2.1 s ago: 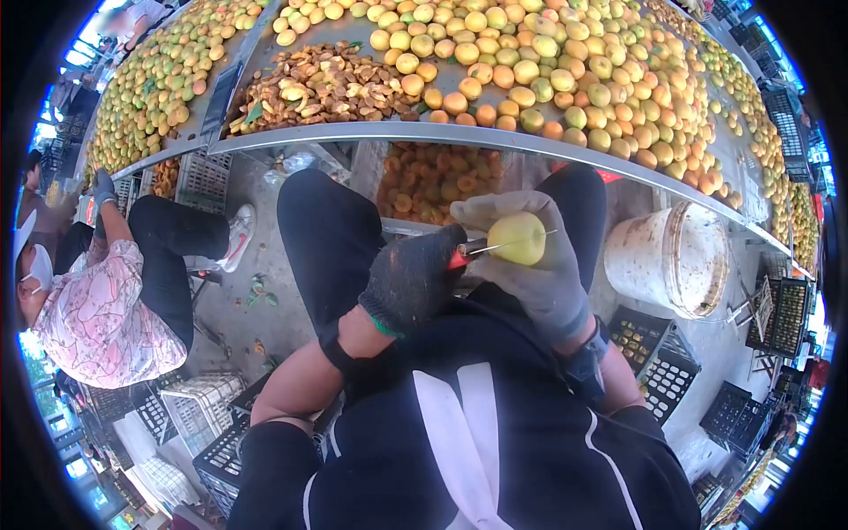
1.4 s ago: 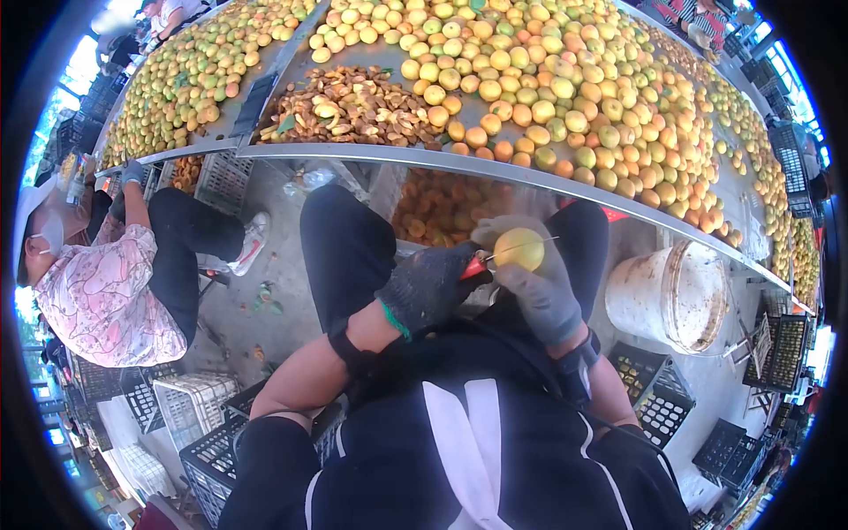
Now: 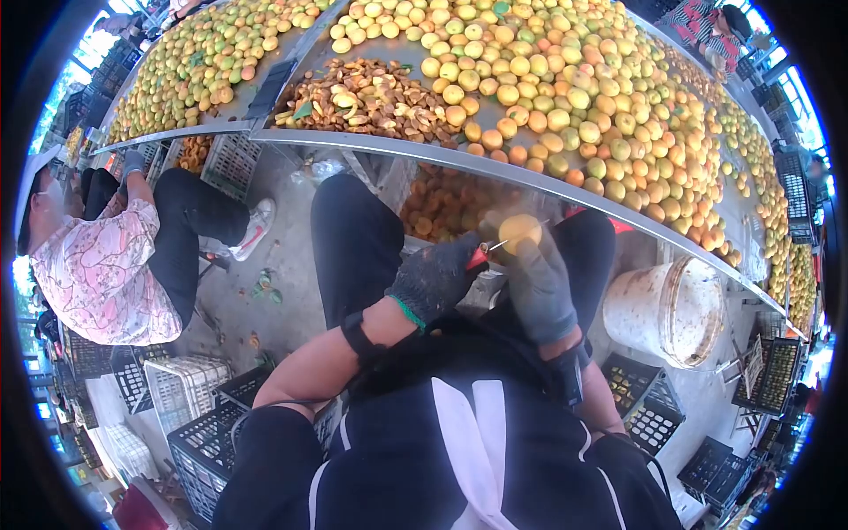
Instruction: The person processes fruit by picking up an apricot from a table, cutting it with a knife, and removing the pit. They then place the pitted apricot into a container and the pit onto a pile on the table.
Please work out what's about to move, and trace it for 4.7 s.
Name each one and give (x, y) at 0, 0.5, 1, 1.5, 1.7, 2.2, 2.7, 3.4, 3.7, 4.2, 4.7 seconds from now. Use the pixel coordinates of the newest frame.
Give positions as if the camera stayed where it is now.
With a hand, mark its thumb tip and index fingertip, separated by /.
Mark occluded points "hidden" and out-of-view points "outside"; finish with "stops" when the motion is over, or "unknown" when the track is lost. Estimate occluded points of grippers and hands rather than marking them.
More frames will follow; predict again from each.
red-handled curved knife: (488, 249) (485, 246) (479, 245) (484, 253) (484, 264) (488, 259) (487, 269) (479, 277) (478, 263) (484, 273) (475, 272)
yellow-green apricot: (519, 235) (511, 232) (506, 233) (507, 243) (513, 250) (518, 249) (514, 254) (511, 267) (507, 256) (505, 263) (496, 263)
left hand: (480, 271)/(475, 239) (482, 269)/(472, 237) (466, 272)/(462, 235) (462, 261)/(466, 238) (459, 270)/(464, 252) (474, 261)/(478, 243) (471, 277)/(468, 252) (471, 280)/(474, 263) (467, 281)/(464, 262) (463, 290)/(486, 234) (469, 288)/(480, 235)
right hand: (533, 237)/(509, 212) (532, 235)/(501, 212) (509, 247)/(495, 216) (508, 248)/(496, 223) (507, 255)/(499, 228) (527, 247)/(501, 226) (523, 251)/(498, 226) (500, 275)/(503, 239) (499, 258)/(498, 240) (488, 274)/(497, 245) (485, 271)/(486, 247)

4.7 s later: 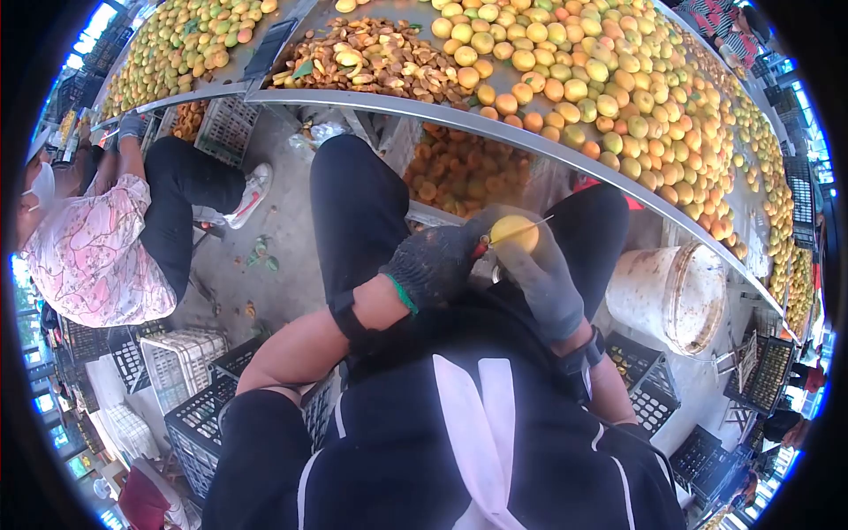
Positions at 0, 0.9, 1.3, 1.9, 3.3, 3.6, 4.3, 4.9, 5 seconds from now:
red-handled curved knife: (488, 244) (490, 245) (486, 244) (451, 186) (426, 182) (439, 175) (443, 186) (481, 201) (487, 213)
yellow-green apricot: (514, 236) (518, 240) (516, 240) (518, 227) hidden hidden (544, 222) (558, 224) (562, 231)
left hand: (480, 260)/(495, 204) (475, 252)/(496, 217) (483, 258)/(493, 240) (470, 222)/(475, 205) (449, 208)/(446, 209) (462, 195)/(456, 200) (461, 216)/(468, 212) (500, 240)/(507, 221) (502, 252)/(508, 229)
right hand: (504, 244)/(503, 218) (514, 251)/(508, 225) (513, 257)/(502, 223) (535, 218)/(521, 200) (507, 263)/(509, 256) (510, 246)/(507, 244) (521, 205)/(508, 201) (569, 228)/(557, 197) (566, 233)/(561, 201)

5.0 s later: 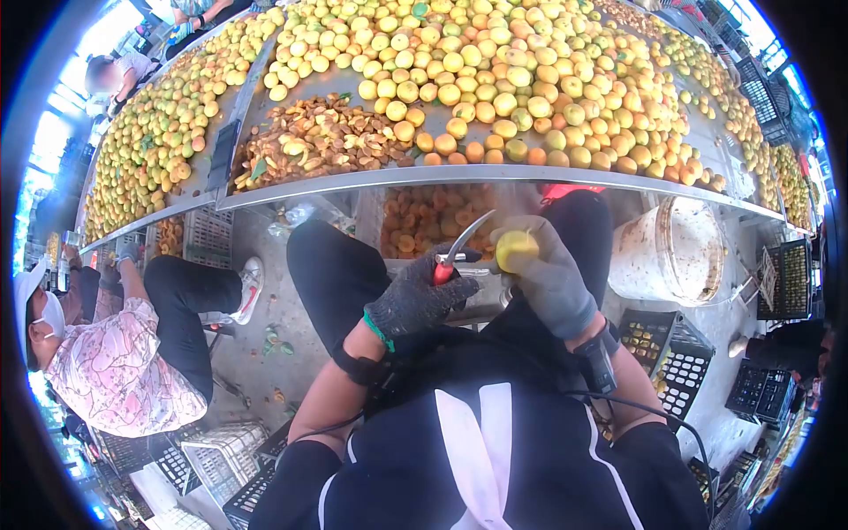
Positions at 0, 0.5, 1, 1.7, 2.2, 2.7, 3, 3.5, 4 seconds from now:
red-handled curved knife: (449, 257) (422, 262) (463, 288) (467, 282) (465, 276) (479, 259) (483, 252) (486, 257) (476, 258)
yellow-green apricot: (517, 252) (492, 250) (506, 263) (497, 260) (492, 252) (503, 243) (505, 240) (516, 249) (519, 254)
left hand: (471, 287)/(473, 264) (446, 284)/(449, 275) (468, 295)/(462, 282) (467, 292)/(469, 278) (464, 281)/(463, 268) (467, 253)/(468, 241) (468, 246)/(473, 232) (481, 266)/(478, 252) (493, 290)/(489, 279)
right hand: (519, 253)/(508, 225) (512, 256)/(484, 231) (481, 291)/(487, 230) (484, 275)/(494, 200) (474, 262)/(474, 224) (473, 245)/(490, 225) (490, 230)/(502, 217) (517, 279)/(510, 213) (526, 248)/(515, 228)

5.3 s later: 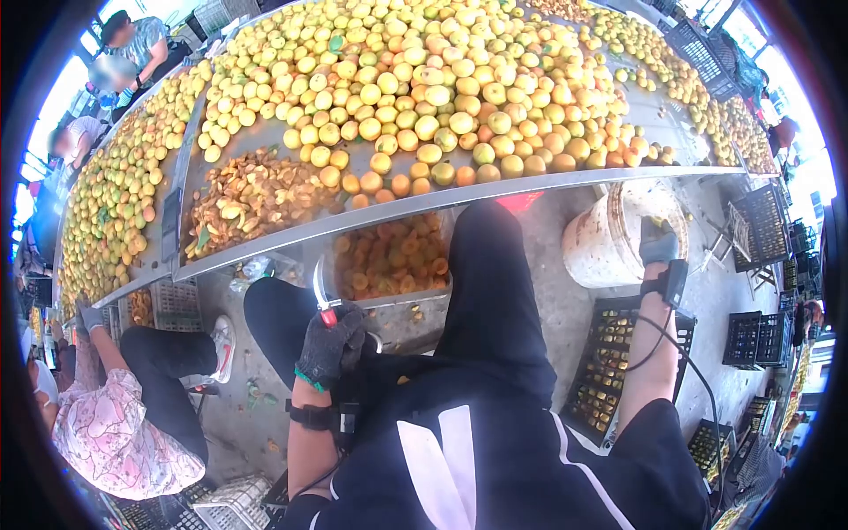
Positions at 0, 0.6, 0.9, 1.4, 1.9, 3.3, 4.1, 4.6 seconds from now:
red-handled curved knife: (323, 303) (342, 296) (353, 294) (362, 292) (364, 294) (514, 242) (539, 250) (412, 274)
yellow-orange apricot: hidden hidden hidden hidden hidden (582, 221) (660, 251) hidden
left hand: (356, 314)/(360, 318) (372, 313)/(375, 315) (379, 309)/(381, 310) (388, 312)/(388, 317) (389, 314)/(389, 317) (513, 246)/(507, 233) (547, 265)/(539, 256) (436, 287)/(432, 300)
right hand: (660, 218)/(654, 211) (512, 131)/(509, 111) (514, 130)/(505, 104) (508, 133)/(512, 105) (486, 143)/(476, 114) (587, 242)/(582, 204) (669, 252)/(659, 241) (521, 156)/(513, 140)

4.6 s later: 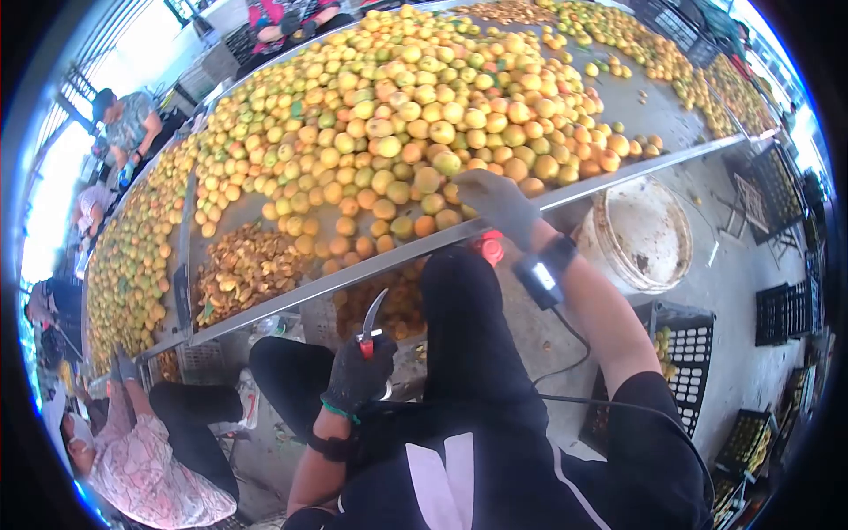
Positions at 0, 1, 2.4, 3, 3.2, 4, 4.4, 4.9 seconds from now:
red-handled curved knife: (367, 335) (364, 377) (368, 363) (361, 360) (358, 367) (355, 357) stops
yellow-green apricot: hidden (376, 354) (345, 360) (345, 360) (348, 364) (350, 354) stops
left hand: (390, 345)/(389, 357) (373, 386)/(361, 363) (379, 381)/(380, 363) (372, 377)/(367, 360) (368, 380)/(361, 363) (360, 372)/(347, 352) stops
right hand: (462, 201)/(454, 184) (365, 378)/(366, 335) (342, 369)/(337, 334) (342, 379)/(334, 338) (346, 370)/(340, 336) (353, 356)/(337, 334) (350, 356)/(335, 335) (347, 361)/(340, 339)

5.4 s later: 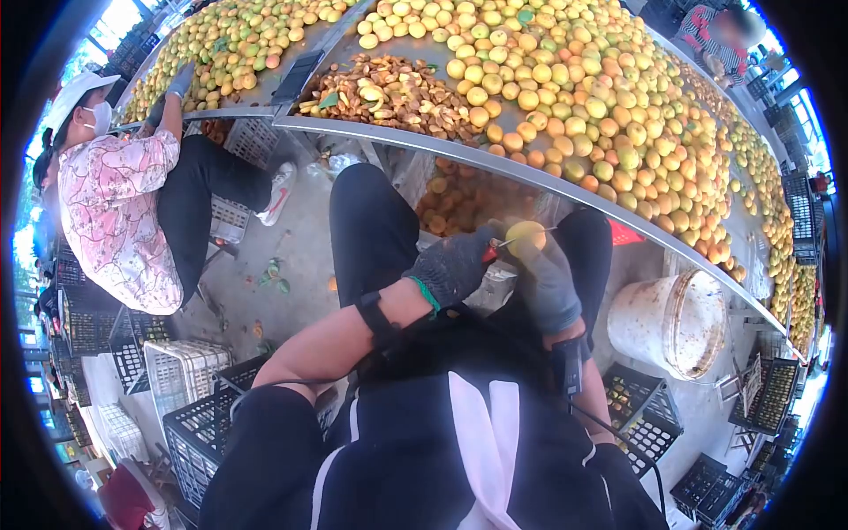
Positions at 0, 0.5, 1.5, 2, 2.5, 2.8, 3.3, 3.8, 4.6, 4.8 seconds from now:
red-handled curved knife: (498, 246) (505, 254) (498, 264) (503, 267) (492, 259) (466, 222) (493, 261) (503, 265) (498, 242) (485, 233)
yellow-green apricot: (525, 238) (536, 246) (539, 255) (529, 261) (516, 263) (537, 253) (513, 269) (521, 272) (531, 262) (543, 258)
left hand: (487, 260)/(492, 235) (485, 258)/(491, 232) (484, 271)/(485, 239) (479, 270)/(489, 241) (484, 277)/(482, 256) (482, 270)/(476, 240) (498, 292)/(491, 257) (495, 277)/(494, 259) (501, 272)/(502, 246) (498, 267)/(492, 231)
right hand: (538, 236)/(518, 217) (526, 246)/(525, 222) (570, 252)/(538, 236) (520, 260)/(522, 246) (540, 244)/(507, 255) (562, 244)/(532, 236) (536, 254)/(511, 247) (548, 258)/(519, 252) (540, 258)/(529, 244) (574, 249)/(524, 245)

